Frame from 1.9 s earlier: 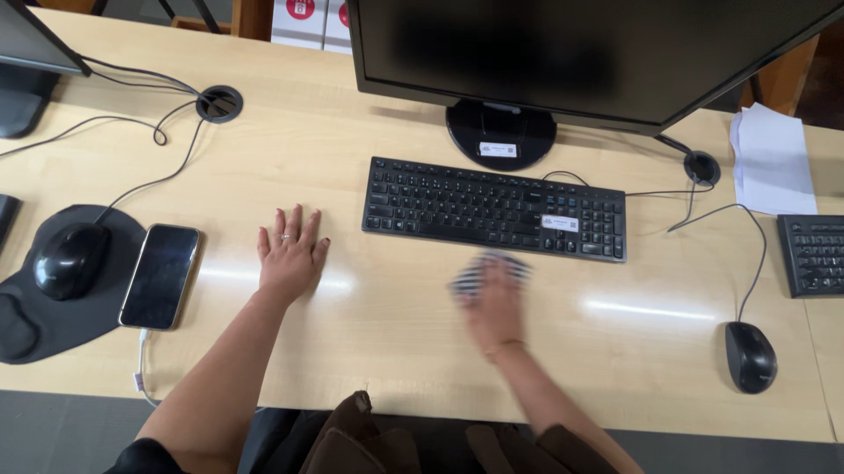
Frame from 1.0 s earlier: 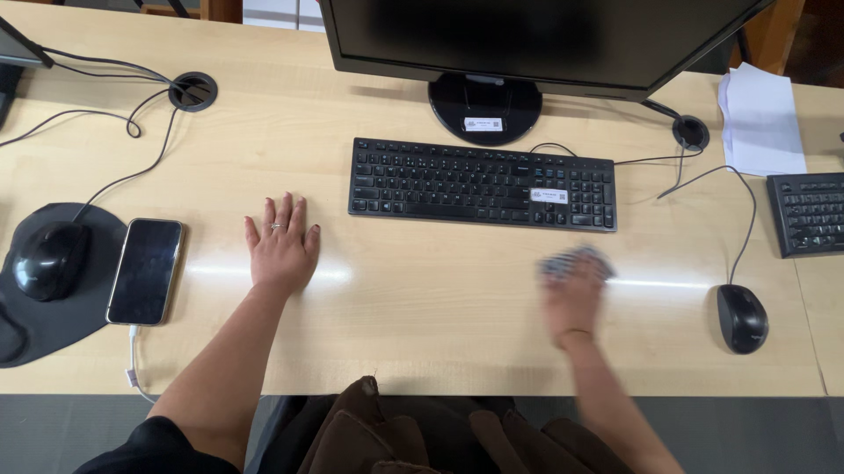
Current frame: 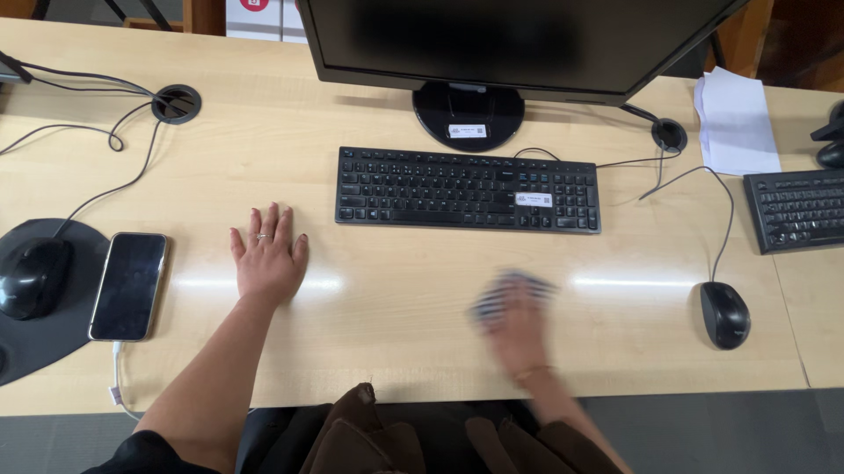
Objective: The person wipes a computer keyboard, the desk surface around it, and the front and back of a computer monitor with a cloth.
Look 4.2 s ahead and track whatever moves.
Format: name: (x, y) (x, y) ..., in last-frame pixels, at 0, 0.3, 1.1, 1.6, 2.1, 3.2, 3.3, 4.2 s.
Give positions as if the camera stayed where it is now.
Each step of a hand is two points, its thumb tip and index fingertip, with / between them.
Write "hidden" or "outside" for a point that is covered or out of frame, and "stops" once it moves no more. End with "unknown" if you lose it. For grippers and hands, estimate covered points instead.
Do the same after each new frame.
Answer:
black-and-white checkered cloth: (510, 300) (431, 318) (394, 315) (624, 296) (409, 307) (587, 267) (637, 293) (641, 234)
right hand: (477, 316)/(509, 281) (419, 354)/(425, 315) (377, 351)/(374, 301) (592, 289)/(627, 277) (391, 339)/(402, 289) (563, 270)/(596, 250) (611, 288)/(643, 278) (614, 229)/(639, 212)

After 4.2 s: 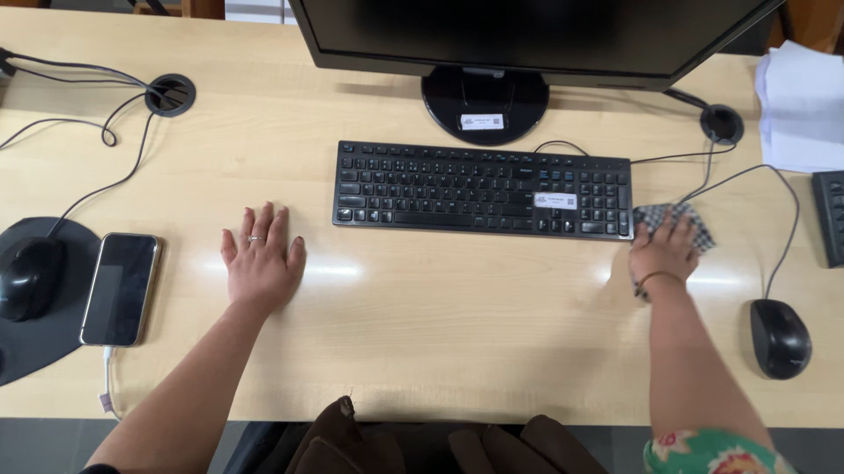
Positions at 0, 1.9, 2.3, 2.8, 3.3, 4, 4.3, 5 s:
black-and-white checkered cloth: (671, 234) (565, 250) (489, 221) (323, 240) (381, 159) (298, 97) (374, 145) (530, 144)
left hand: (298, 242)/(280, 208) (316, 299)/(311, 290) (303, 253)/(294, 228) (273, 184)/(269, 161) (279, 174)/(272, 149) (242, 187)/(231, 163) (293, 170)/(284, 145) (360, 160)/(358, 135)
right hand: (641, 228)/(671, 210) (550, 285)/(554, 264) (488, 247)/(490, 213) (336, 263)/(334, 228) (365, 176)/(389, 138) (279, 106)/(301, 74) (343, 162)/(366, 128) (509, 123)/(524, 110)

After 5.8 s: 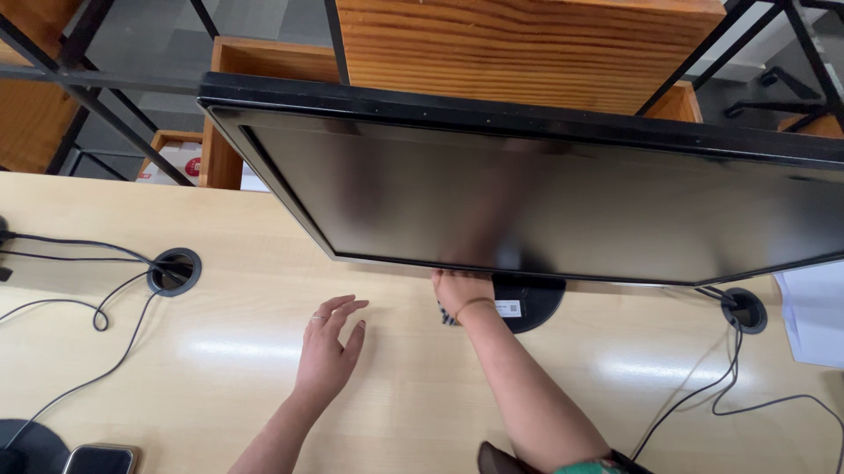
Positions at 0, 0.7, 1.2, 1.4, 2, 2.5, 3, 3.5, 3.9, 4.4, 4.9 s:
black-and-white checkered cloth: (448, 311) (564, 303) (624, 294) (613, 282) (604, 323) (610, 375) outside (548, 453) outside outside outside
black monitor with round base: (530, 198) (530, 198) (530, 198) (530, 198) (535, 238) (536, 290) (559, 384) (561, 394) (570, 401) (591, 415) (609, 421)
left hand: (361, 325)/(362, 302) (344, 322)/(318, 284) (312, 226)/(344, 219) (321, 226)/(347, 222) (306, 278)/(334, 275) (289, 350)/(320, 341) (67, 351)/(170, 302) (105, 336)/(189, 332) (23, 372)/(134, 358) (186, 394)/(191, 427) (229, 372)/(232, 395)
right hand: (436, 267)/(452, 253) (543, 287)/(559, 279) (645, 285)/(645, 256) (637, 266)/(630, 238) (624, 316)/(615, 290) (636, 368)/(623, 339) outside (551, 472)/(585, 445) outside outside outside/(321, 451)

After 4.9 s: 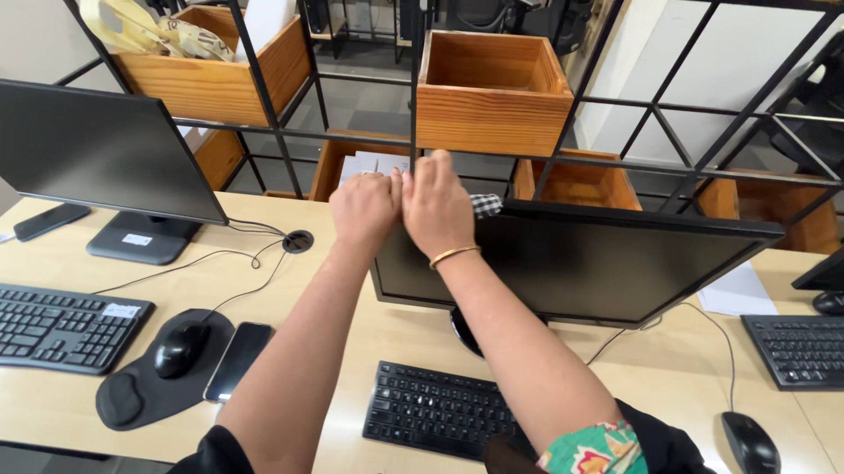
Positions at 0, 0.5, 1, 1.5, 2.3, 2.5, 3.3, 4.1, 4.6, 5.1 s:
black-and-white checkered cloth: (481, 205) (608, 231) (476, 203) (668, 242) (571, 219) (667, 246) (485, 207) (573, 216) (499, 212) (687, 253)
black monitor with round base: (538, 266) (512, 258) (516, 257) (504, 257) (516, 257) (510, 257) (522, 259) (521, 255) (523, 256) (511, 255)
left hand: (397, 170)/(388, 193) (394, 166)/(384, 193) (387, 166)/(377, 191) (378, 164)/(376, 187) stops
right hand: (405, 174)/(425, 171) (601, 191)/(605, 215) (410, 175)/(418, 194) (679, 207)/(676, 224) (535, 188)/(545, 210) (689, 209)/(684, 227) (446, 179)/(461, 202) (540, 188)/(544, 207) (455, 189)/(471, 203) (734, 214)/(721, 222)

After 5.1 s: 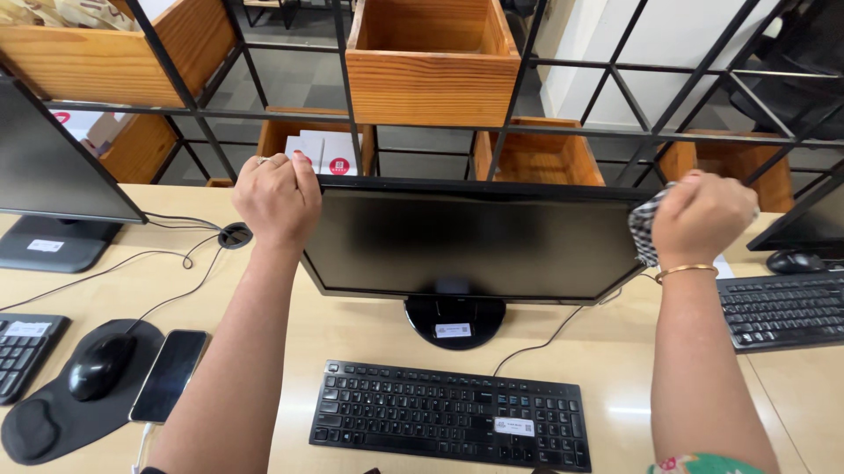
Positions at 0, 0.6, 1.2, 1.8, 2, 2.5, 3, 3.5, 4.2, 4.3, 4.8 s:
black-and-white checkered cloth: (649, 226) (603, 286) (667, 241) (583, 299) (588, 274) (410, 285) (340, 251) (484, 302) (502, 219) (437, 210) (432, 224)
black monitor with round base: (468, 242) (484, 244) (490, 249) (492, 248) (492, 249) (493, 251) (486, 252) (480, 248) (470, 251) stops
right hand: (695, 181)/(683, 190) (650, 270)/(639, 249) (735, 226)/(709, 204) (638, 296)/(621, 270) (626, 268)/(652, 281) (411, 301)/(388, 277) (334, 278)/(312, 252) (493, 312)/(461, 300) (498, 217)/(549, 186) (423, 212)/(438, 166) (444, 173)/(459, 193)

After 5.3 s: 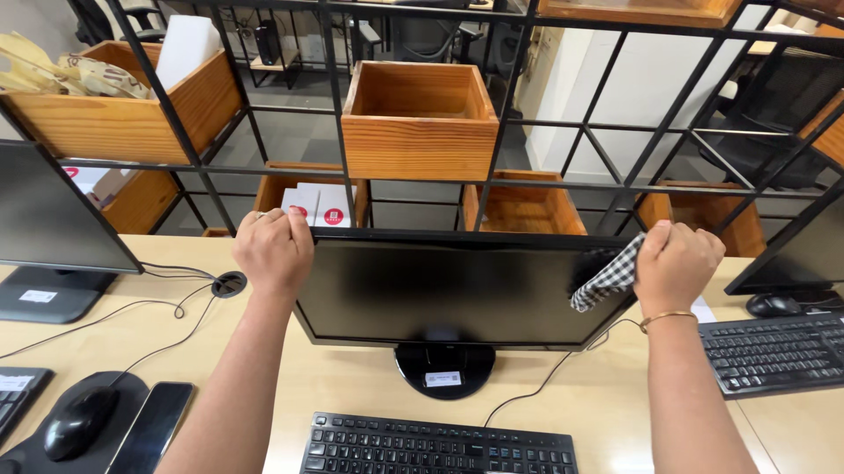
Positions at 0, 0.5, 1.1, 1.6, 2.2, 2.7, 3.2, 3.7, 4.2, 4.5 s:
black-and-white checkered cloth: (615, 274) (362, 265) (568, 274) (531, 264) (356, 276) (596, 280) (448, 274) (374, 274) (654, 275) (691, 190)
right hand: (660, 225)/(655, 248) (326, 227)/(363, 239) (595, 226)/(599, 240) (550, 214)/(559, 236) (346, 220)/(372, 241) (626, 232)/(624, 241) (440, 220)/(459, 237) (349, 248)/(384, 234) (644, 255)/(638, 232) (710, 193)/(710, 165)

